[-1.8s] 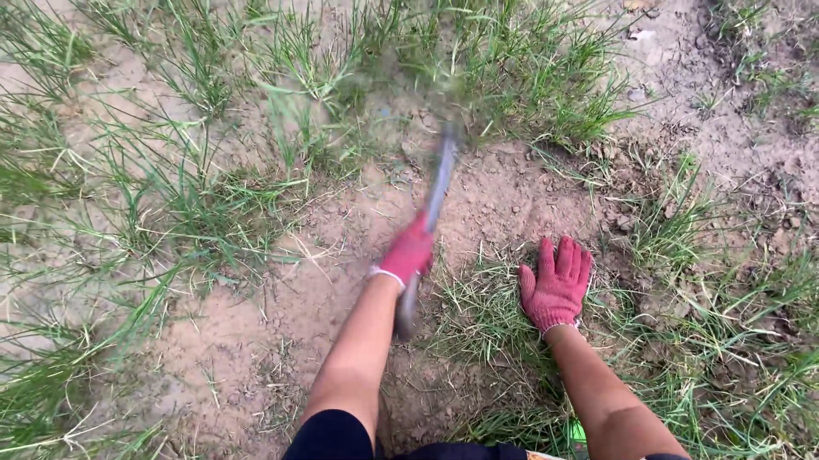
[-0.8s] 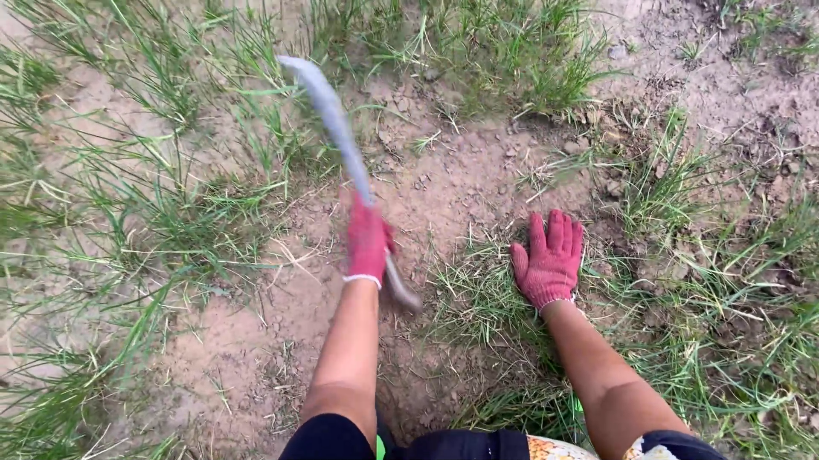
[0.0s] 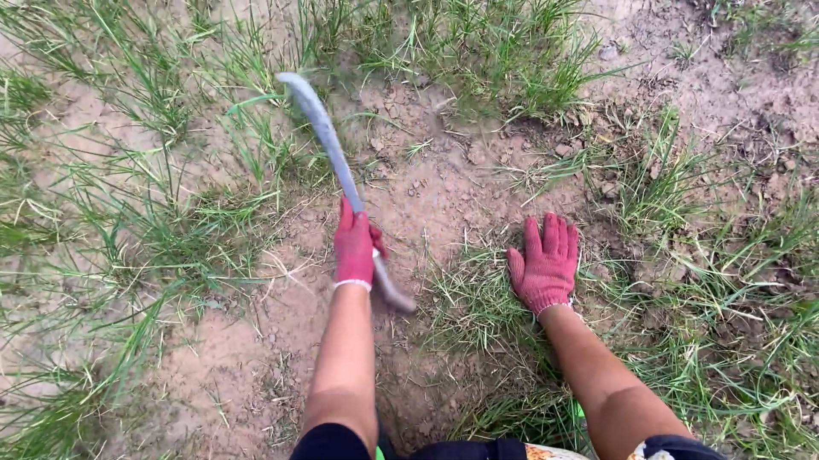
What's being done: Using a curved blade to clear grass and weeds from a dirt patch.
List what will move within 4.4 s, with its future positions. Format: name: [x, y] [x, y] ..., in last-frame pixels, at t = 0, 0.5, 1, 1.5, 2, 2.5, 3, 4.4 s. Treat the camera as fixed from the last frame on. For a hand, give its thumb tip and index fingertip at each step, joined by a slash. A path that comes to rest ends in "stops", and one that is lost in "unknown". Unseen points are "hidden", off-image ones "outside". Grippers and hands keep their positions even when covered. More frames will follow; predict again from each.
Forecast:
curved machete with wooden handle: [348, 187] [416, 203] [462, 216] [433, 208] [420, 193] [388, 176] [435, 198] [485, 231]
left hand: [367, 217]/[354, 195] [397, 211]/[395, 202] [447, 245]/[454, 218] [427, 230]/[424, 201] [412, 217]/[409, 189] [396, 208]/[392, 184] [412, 231]/[418, 203] [463, 257]/[473, 231]

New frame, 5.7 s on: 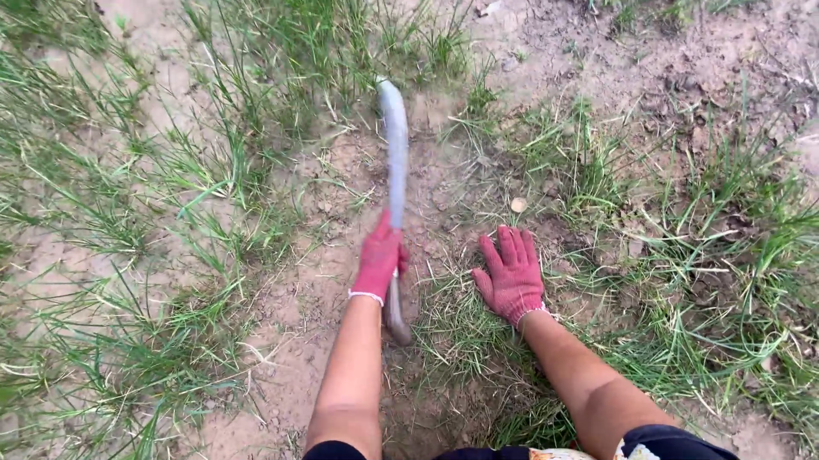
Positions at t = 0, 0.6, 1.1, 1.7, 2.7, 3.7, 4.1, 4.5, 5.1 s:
curved machete with wooden handle: [397, 208] [443, 224] [451, 224] [418, 184] [415, 227] [420, 168] [440, 133] [459, 123] [492, 188]
left hand: [397, 231]/[391, 205] [440, 243]/[444, 216] [438, 254]/[439, 223] [420, 218]/[418, 190] [420, 249]/[419, 227] [416, 208]/[410, 178] [440, 161]/[434, 134] [456, 149]/[449, 123] [489, 201]/[500, 176]

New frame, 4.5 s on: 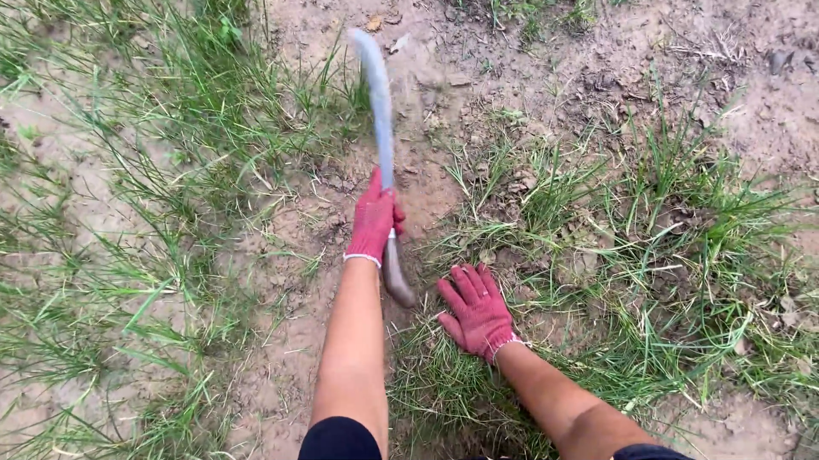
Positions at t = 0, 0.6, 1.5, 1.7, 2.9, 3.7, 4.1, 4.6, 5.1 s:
curved machete with wooden handle: [386, 166] [433, 222] [326, 414] outside outside outside outside outside outside
left hand: [390, 192]/[379, 168] [433, 236]/[439, 208] [313, 443]/[316, 433] outside outside outside outside outside outside
right hand: [440, 318]/[441, 280] [443, 324]/[445, 285] [452, 320]/[454, 277] [385, 362]/[380, 320] [345, 458]/[347, 427] outside outside outside/[312, 432] outside

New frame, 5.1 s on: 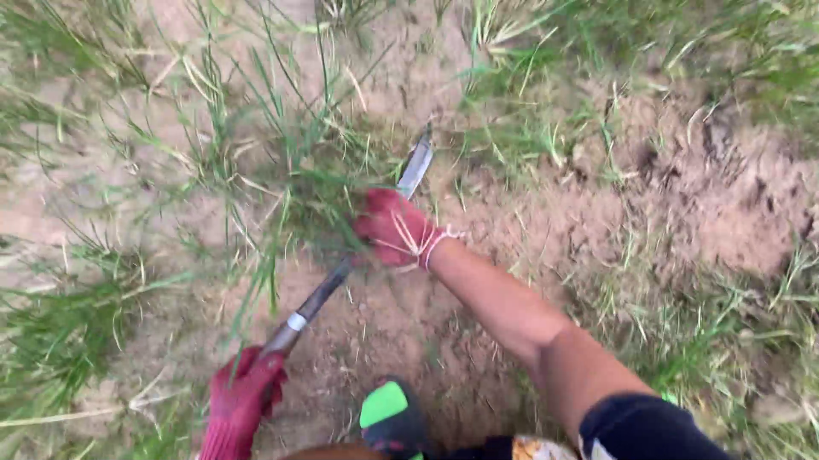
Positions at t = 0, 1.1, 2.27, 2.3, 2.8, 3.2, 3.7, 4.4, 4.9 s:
curved machete with wooden handle: [351, 259] [440, 257] [376, 239] [374, 237] [370, 238] [428, 256] [485, 258] [406, 250] [466, 300]
left hand: [268, 345]/[272, 344] [330, 300]/[323, 284] [302, 312]/[305, 313] [297, 311]/[301, 314] [300, 321]/[305, 322] [349, 318]/[344, 312] [395, 292]/[391, 276] [308, 320]/[310, 320] [406, 345]/[395, 342]
right hand: [364, 256]/[367, 235] [445, 260]/[465, 254] [395, 239]/[412, 220] [389, 236]/[406, 216] [376, 244]/[396, 224] [449, 250]/[458, 244] [493, 266]/[513, 254] [417, 261]/[431, 251] [427, 317]/[452, 303]

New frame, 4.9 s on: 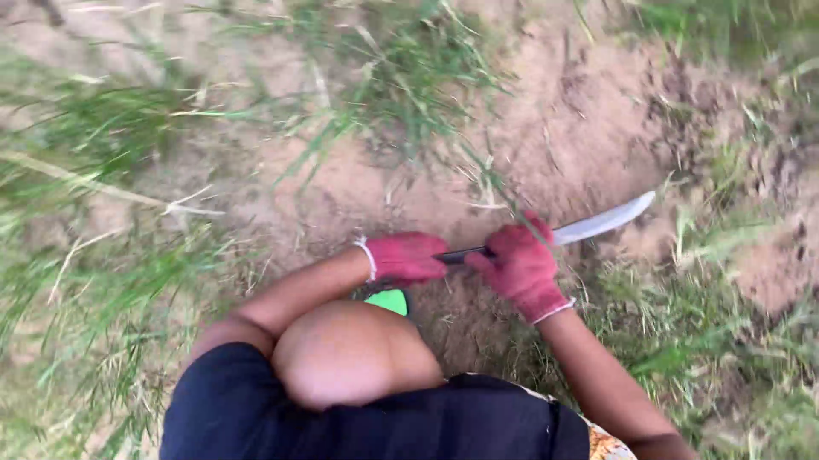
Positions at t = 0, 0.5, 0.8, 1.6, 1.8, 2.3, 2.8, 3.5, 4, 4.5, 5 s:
curved machete with wooden handle: [512, 248] [218, 144] [344, 187] [366, 218] [306, 124] [301, 125] [334, 145] [315, 130] [337, 132] [364, 161] [353, 158]
left hand: [444, 277]/[429, 273] [239, 162]/[205, 138] [336, 212]/[341, 173] [354, 244]/[358, 218] [300, 144]/[306, 125] [307, 159]/[292, 125] [342, 189]/[339, 152] [337, 175]/[328, 148] [356, 183]/[347, 148] [357, 201]/[354, 169] [357, 203]/[352, 170]
right hand: [468, 256]/[495, 248] [478, 269]/[488, 229] [477, 279]/[484, 237] [484, 277]/[492, 242] [488, 277]/[498, 244] [487, 282]/[494, 249] [483, 276]/[492, 248] [462, 261]/[463, 245] [470, 267]/[472, 251] [471, 272]/[472, 252] [476, 266]/[477, 248]

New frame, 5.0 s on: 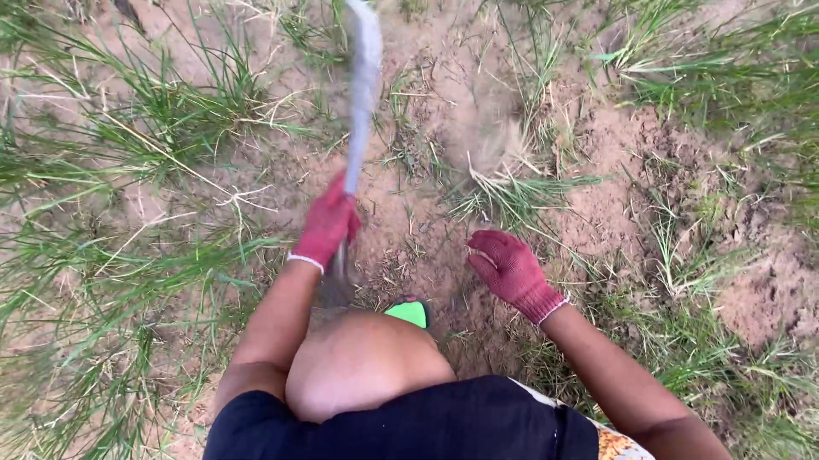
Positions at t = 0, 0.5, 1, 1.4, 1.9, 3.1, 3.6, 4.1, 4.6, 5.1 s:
curved machete with wooden handle: [354, 160] [365, 146] [398, 152] [379, 132] [421, 220] [362, 247] [357, 248] [366, 254] [396, 267] [352, 200]
left hand: [357, 202]/[353, 172] [371, 188]/[372, 204] [398, 199]/[393, 169] [384, 179]/[381, 145] [412, 239]/[423, 206] [351, 273]/[350, 270] [345, 260]/[336, 263] [357, 270]/[350, 272] [367, 282]/[362, 278] [336, 233]/[331, 239]
right hand: [472, 260]/[472, 243] [483, 266]/[483, 252] [490, 269]/[492, 255] [491, 272]/[493, 257] [488, 268]/[491, 255] [474, 254]/[474, 240] [477, 255]/[478, 241] stops

